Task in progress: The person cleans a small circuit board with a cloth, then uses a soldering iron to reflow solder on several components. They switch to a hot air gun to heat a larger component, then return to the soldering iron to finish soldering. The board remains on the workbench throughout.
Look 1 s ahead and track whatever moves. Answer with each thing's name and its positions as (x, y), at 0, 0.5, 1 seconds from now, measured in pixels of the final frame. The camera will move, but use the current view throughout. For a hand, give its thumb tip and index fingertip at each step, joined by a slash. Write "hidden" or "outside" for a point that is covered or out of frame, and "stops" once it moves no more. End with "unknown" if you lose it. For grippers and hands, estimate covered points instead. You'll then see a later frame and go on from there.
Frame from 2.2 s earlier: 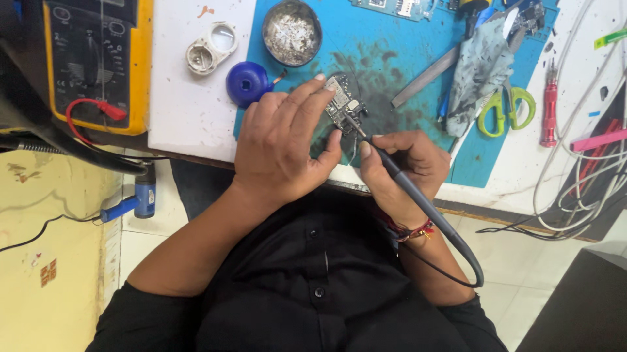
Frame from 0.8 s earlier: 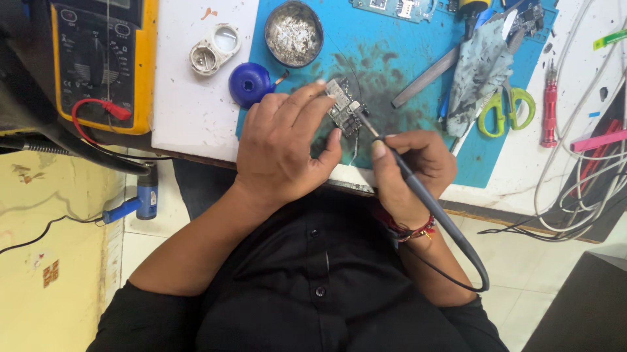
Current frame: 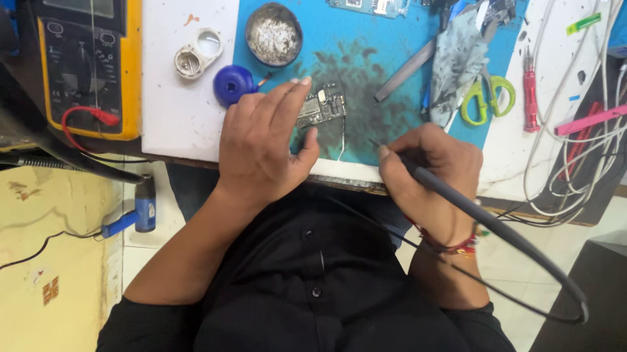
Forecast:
grey soldering iron: (451, 194) (378, 176) (376, 172)
right hand: (393, 148)/(400, 151) (347, 139)/(359, 136) (341, 137)/(356, 133)

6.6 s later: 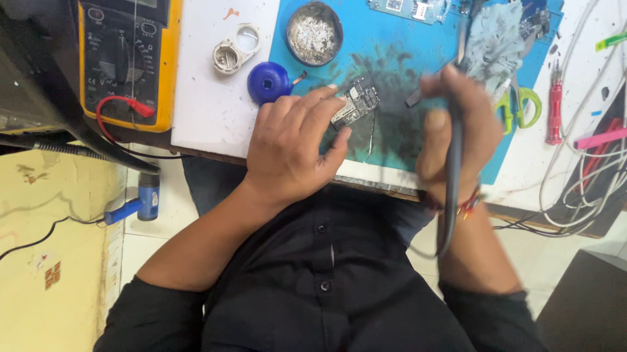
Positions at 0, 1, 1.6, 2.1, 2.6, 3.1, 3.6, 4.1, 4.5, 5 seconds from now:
grey soldering iron: (455, 147) (405, 184) (402, 183) (401, 181) (399, 181) (398, 179) (400, 178) (407, 177) stops
left hand: (339, 133)/(337, 102) (332, 49)/(330, 33) (346, 131)/(341, 116) (346, 128)/(338, 123) stops
right hand: (433, 110)/(454, 66) (381, 151)/(394, 143) (375, 151)/(390, 149) (376, 148)/(391, 146) (374, 147)/(389, 144) (374, 147)/(387, 142) (373, 145)/(388, 141) (382, 143)/(395, 135) (381, 137)/(393, 136) (377, 136)/(390, 134)

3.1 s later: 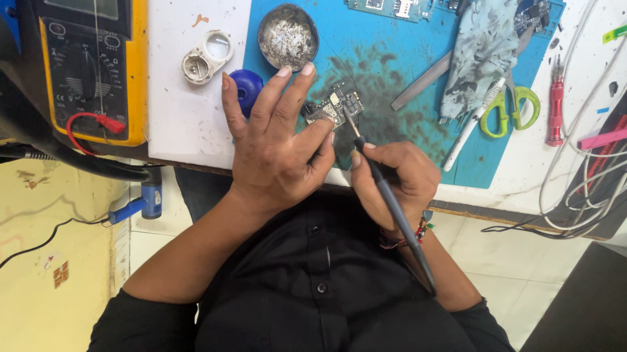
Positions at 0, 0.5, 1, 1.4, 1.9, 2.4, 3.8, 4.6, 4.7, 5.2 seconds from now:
grey soldering iron: (384, 189) (385, 188) (394, 187) (399, 186) (395, 185) (395, 184) (393, 185) (391, 189) stops

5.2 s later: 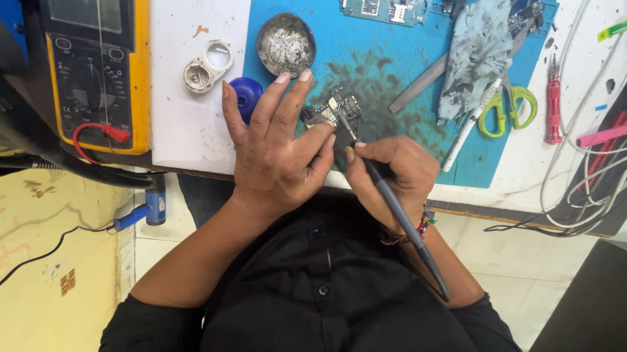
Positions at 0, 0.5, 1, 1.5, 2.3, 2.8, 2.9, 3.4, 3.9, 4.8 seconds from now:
grey soldering iron: (385, 192) (385, 191) (386, 192) (385, 191) (385, 193) (385, 192) (385, 191) (388, 192) (391, 194) (406, 185)
right hand: (351, 151)/(363, 151) (350, 153)/(361, 152) (349, 153)/(361, 152) (349, 153)/(359, 150) (350, 154)/(361, 150) (350, 153)/(360, 149) (350, 153)/(360, 150) (353, 154)/(365, 153) (356, 154)/(367, 152) (376, 139)/(385, 124)

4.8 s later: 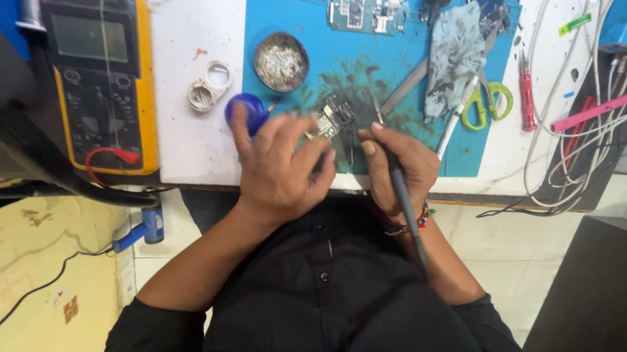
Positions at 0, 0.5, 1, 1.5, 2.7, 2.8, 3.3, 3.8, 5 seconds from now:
grey soldering iron: (399, 181) (360, 156) (395, 178) (390, 186) (390, 185) (387, 181) stops
small circuit board: (331, 117) (322, 119) (337, 115) (339, 109) (338, 105) stops
left hand: (329, 152)/(321, 143) (332, 168)/(325, 166) (322, 159)/(320, 145) (329, 153)/(330, 133) stops
right hand: (367, 140)/(375, 126) (339, 136)/(348, 103) (372, 138)/(389, 118) (354, 148)/(364, 145) stops

